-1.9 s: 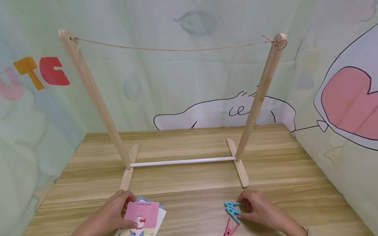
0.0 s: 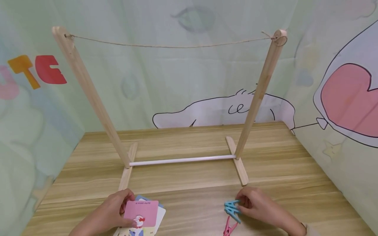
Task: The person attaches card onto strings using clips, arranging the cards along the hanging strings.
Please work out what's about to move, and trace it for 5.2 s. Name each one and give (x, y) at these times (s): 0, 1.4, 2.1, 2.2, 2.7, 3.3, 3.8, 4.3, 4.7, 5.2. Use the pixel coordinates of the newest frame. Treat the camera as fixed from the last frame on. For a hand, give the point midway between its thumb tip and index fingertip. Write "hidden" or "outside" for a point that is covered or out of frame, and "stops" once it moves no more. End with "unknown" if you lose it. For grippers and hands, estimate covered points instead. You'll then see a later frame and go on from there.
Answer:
pink and yellow rabbit card: (138, 224) (138, 222) (142, 213) (143, 211) (151, 203) (163, 192) (172, 185) (181, 178) (188, 174) (195, 169)
blue clothespin: (232, 203) (234, 204) (237, 200) (238, 200) (240, 194) (242, 184) (244, 177) (243, 170) (243, 165) (246, 156)
left hand: (131, 211) (127, 205) (129, 198) (130, 195) (139, 186) (149, 177) (157, 170) (167, 165) (173, 161) (180, 155)
right hand: (228, 202) (231, 203) (234, 201) (235, 199) (237, 194) (239, 182) (240, 175) (239, 168) (240, 163) (244, 153)

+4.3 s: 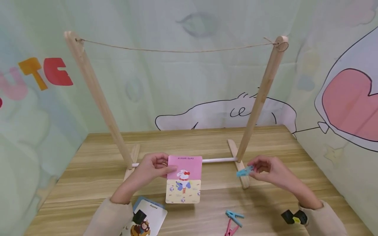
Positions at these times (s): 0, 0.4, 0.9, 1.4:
pink and yellow rabbit card: (184, 179) (190, 175) (197, 170) (204, 161)
blue clothespin: (245, 172) (245, 167) (248, 158) (250, 151)
left hand: (170, 165) (176, 162) (182, 156) (190, 149)
right hand: (241, 170) (242, 165) (245, 155) (247, 148)

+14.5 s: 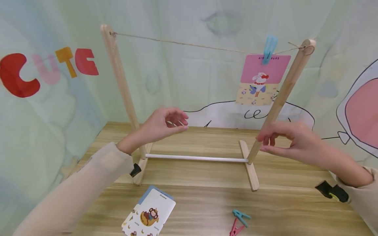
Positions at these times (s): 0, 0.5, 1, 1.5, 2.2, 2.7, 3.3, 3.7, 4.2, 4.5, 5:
left hand: (181, 124) (171, 138) (166, 149) (162, 159) (155, 173) (152, 181) (149, 188) (150, 193) stops
right hand: (251, 147) (246, 165) (244, 174) (245, 181) (245, 194) (244, 200) (241, 207) (239, 209) (239, 210) (238, 213) (238, 214)

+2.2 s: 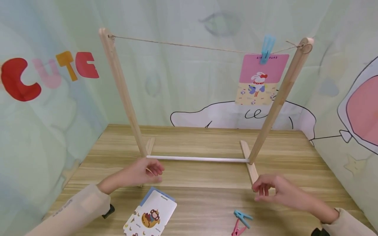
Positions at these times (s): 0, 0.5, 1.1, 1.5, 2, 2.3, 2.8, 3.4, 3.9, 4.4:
left hand: (156, 175) (153, 182) (150, 189) (151, 195) stops
right hand: (246, 194) (245, 201) (242, 208) (240, 209) (240, 211) (239, 214) stops

